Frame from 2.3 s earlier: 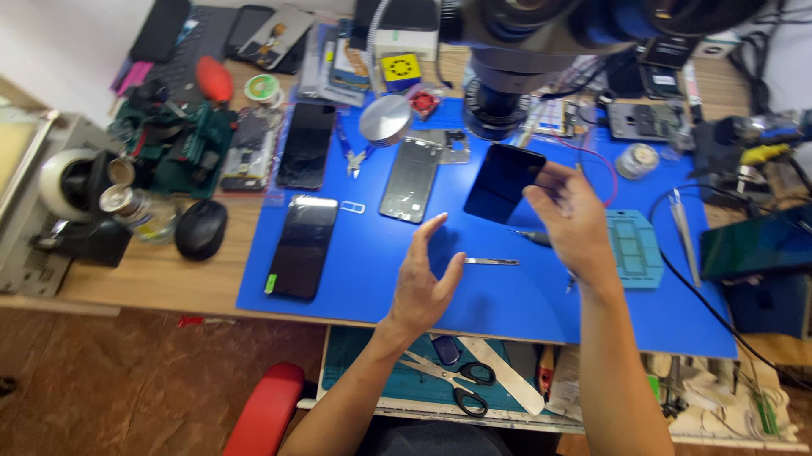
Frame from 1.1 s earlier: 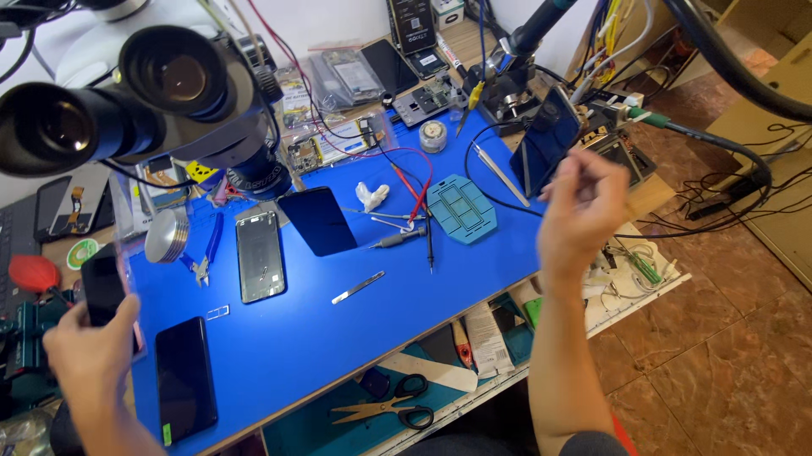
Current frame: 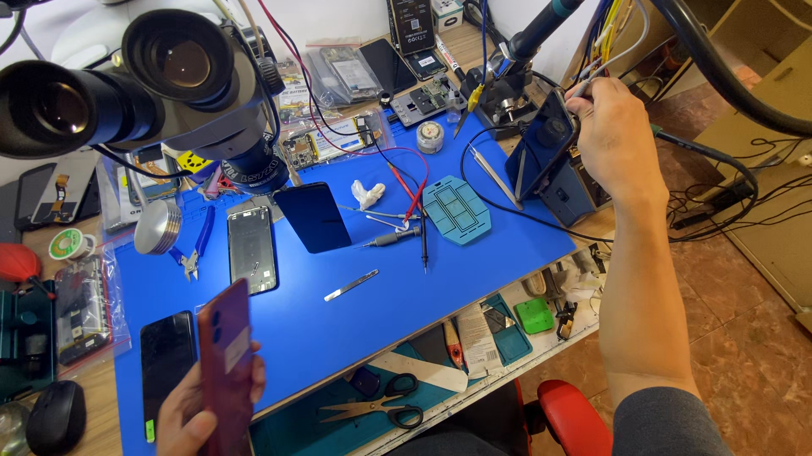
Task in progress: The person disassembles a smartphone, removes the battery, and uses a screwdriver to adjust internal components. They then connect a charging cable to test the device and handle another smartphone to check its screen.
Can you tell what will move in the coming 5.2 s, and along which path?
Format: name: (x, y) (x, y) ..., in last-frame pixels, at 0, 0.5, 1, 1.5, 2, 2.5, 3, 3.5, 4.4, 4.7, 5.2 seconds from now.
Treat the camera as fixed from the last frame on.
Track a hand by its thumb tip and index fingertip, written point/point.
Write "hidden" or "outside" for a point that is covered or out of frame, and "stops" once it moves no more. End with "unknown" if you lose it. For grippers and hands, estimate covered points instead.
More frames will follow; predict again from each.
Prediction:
red smartphone: (227, 365) (320, 326) (379, 255) (477, 175) (472, 171) (458, 172) (449, 172) (447, 167) (496, 153) (502, 160) (507, 156)
light gray charging cable: (612, 57) (627, 51) (616, 54) (618, 53) (640, 50) (587, 138) (571, 137) (580, 134) (585, 50) (584, 53) (588, 44)
left hand: (208, 410)/(243, 343) (304, 350)/(343, 305) (362, 261)/(400, 239) (456, 161)/(488, 182) (449, 153)/(480, 173) (434, 151)/(451, 164) (431, 150)/(431, 160) (437, 146)/(431, 161) (458, 257)/(467, 245) (465, 275)/(477, 268) (466, 267)/(476, 264)
right hand: (575, 97)/(571, 102) (582, 101)/(573, 109) (567, 108)/(563, 95) (560, 105)/(572, 106) (595, 84)/(582, 83) (517, 168)/(515, 157) (503, 161)/(499, 159) (494, 165)/(498, 153) (529, 122)/(531, 120) (529, 139)/(533, 130) (523, 138)/(528, 132)

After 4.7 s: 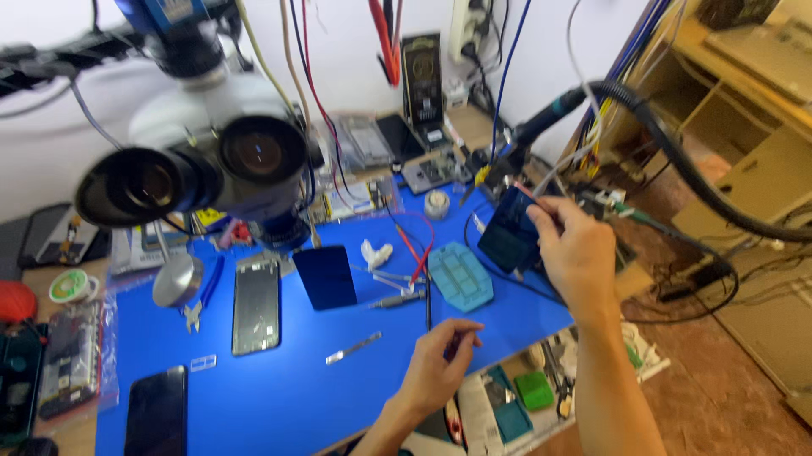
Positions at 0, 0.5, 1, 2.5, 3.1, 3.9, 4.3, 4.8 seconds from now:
red smartphone: (513, 231) (513, 225) (510, 230) (534, 243) (527, 242) (520, 243) (491, 254) (473, 275)
light gray charging cable: (584, 146) (585, 138) (575, 135) (601, 145) (593, 145) (602, 153) (596, 163) (561, 174)
left hand: (471, 335)/(482, 329) (471, 326)/(480, 324) (469, 325)/(478, 323) (474, 334)/(479, 329) (474, 334)/(479, 329) (477, 335)/(480, 328) (450, 323)/(437, 300) (466, 324)/(426, 271)
right hand: (534, 212)/(537, 204) (529, 210)/(532, 204) (524, 212)/(527, 202) (554, 228)/(550, 214) (548, 228)/(542, 213) (550, 228)/(542, 214) (541, 233)/(532, 224) (520, 246)/(507, 237)

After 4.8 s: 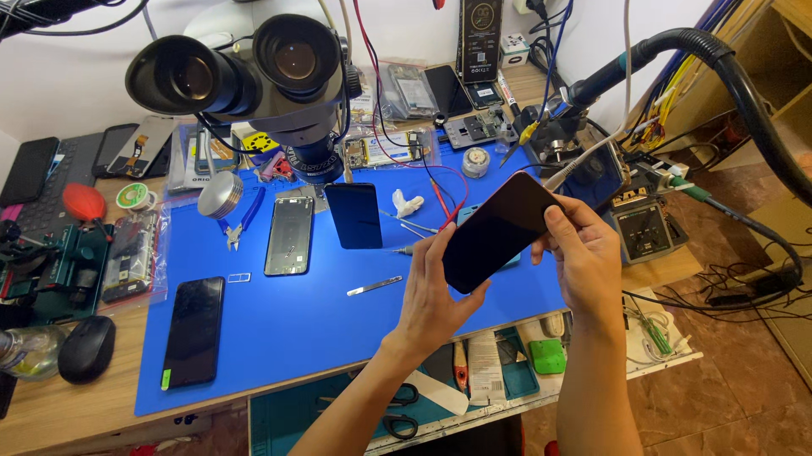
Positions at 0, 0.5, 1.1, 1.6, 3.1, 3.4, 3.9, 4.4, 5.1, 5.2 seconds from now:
red smartphone: (499, 233) (493, 234) (493, 234) (487, 232) (467, 234) (460, 242) (423, 262) (432, 260) (455, 261) (460, 263)
light gray charging cable: (612, 137) (607, 136) (605, 139) (595, 140) (569, 136) (567, 144) (520, 180) (512, 176) (532, 186) (535, 192)
left hand: (485, 281)/(451, 221) (480, 279)/(445, 229) (477, 283)/(450, 228) (473, 284)/(436, 228) (462, 301)/(404, 239) (450, 294)/(412, 232) (435, 293)/(403, 231) (444, 298)/(410, 234) (469, 304)/(443, 240) (470, 308)/(448, 241)
right hand: (553, 210)/(541, 200) (559, 205)/(535, 198) (557, 207)/(534, 202) (556, 205)/(533, 200) (535, 203)/(518, 214) (524, 216)/(506, 211) (470, 236)/(454, 225) (489, 227)/(461, 223) (554, 235)/(536, 224) (531, 237)/(516, 214)

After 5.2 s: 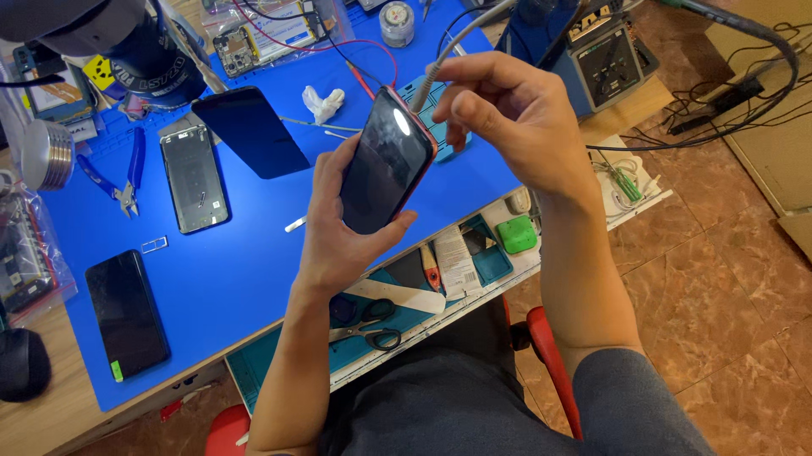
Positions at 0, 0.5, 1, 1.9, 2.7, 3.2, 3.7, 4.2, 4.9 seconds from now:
red smartphone: (386, 161) (394, 164) (366, 141) (371, 141) (530, 71) (598, 74) (576, 76) (578, 77) (567, 78)
light gray charging cable: (459, 35) (487, 28) outside outside outside outside outside outside outside
black smartphone in a gold-tinted case: (539, 25) (539, 25) (539, 25) (539, 25) (539, 25) (539, 25) (539, 25) (539, 25) (530, 10)
left hand: (411, 212)/(364, 136) (408, 218)/(364, 137) (391, 186)/(336, 117) (398, 192)/(340, 123) (396, 189)/(348, 127) (385, 187)/(367, 144) (400, 184)/(386, 142) (407, 180)/(393, 138) (533, 73)/outside
right hand: (460, 103)/(438, 75) (422, 113)/(427, 110) (588, 59)/(611, 45) outside (522, 91)/(536, 66) (594, 87)/(602, 100) (572, 91)/(587, 104) (596, 78)/(605, 93) (588, 73)/(600, 83)

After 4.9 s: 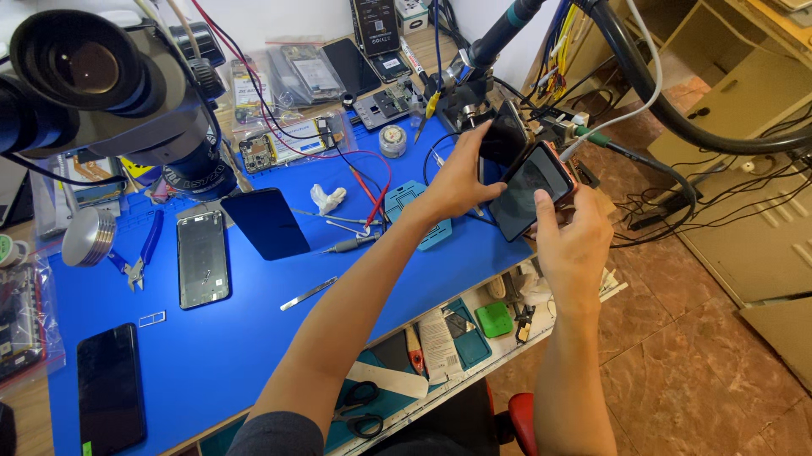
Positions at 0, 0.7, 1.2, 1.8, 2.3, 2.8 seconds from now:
red smartphone: (530, 191) (515, 172) (518, 169) (499, 172) stops
light gray charging cable: (634, 111) (612, 96) (610, 94) (569, 105) stops
black smartphone in a gold-tinted case: (499, 142) (453, 144) (454, 162) (383, 231) (350, 218) (371, 196)
left hand: (504, 186)/(490, 118) (466, 176)/(441, 108) (455, 205)/(434, 133) (361, 240)/(384, 219) (363, 227)/(281, 169) (326, 199)/(328, 163)
right hand: (545, 191)/(555, 198) (535, 171)/(547, 168) (532, 165)/(555, 158) (443, 225)/(400, 219) (417, 248)/(381, 222) (430, 218)/(384, 209)

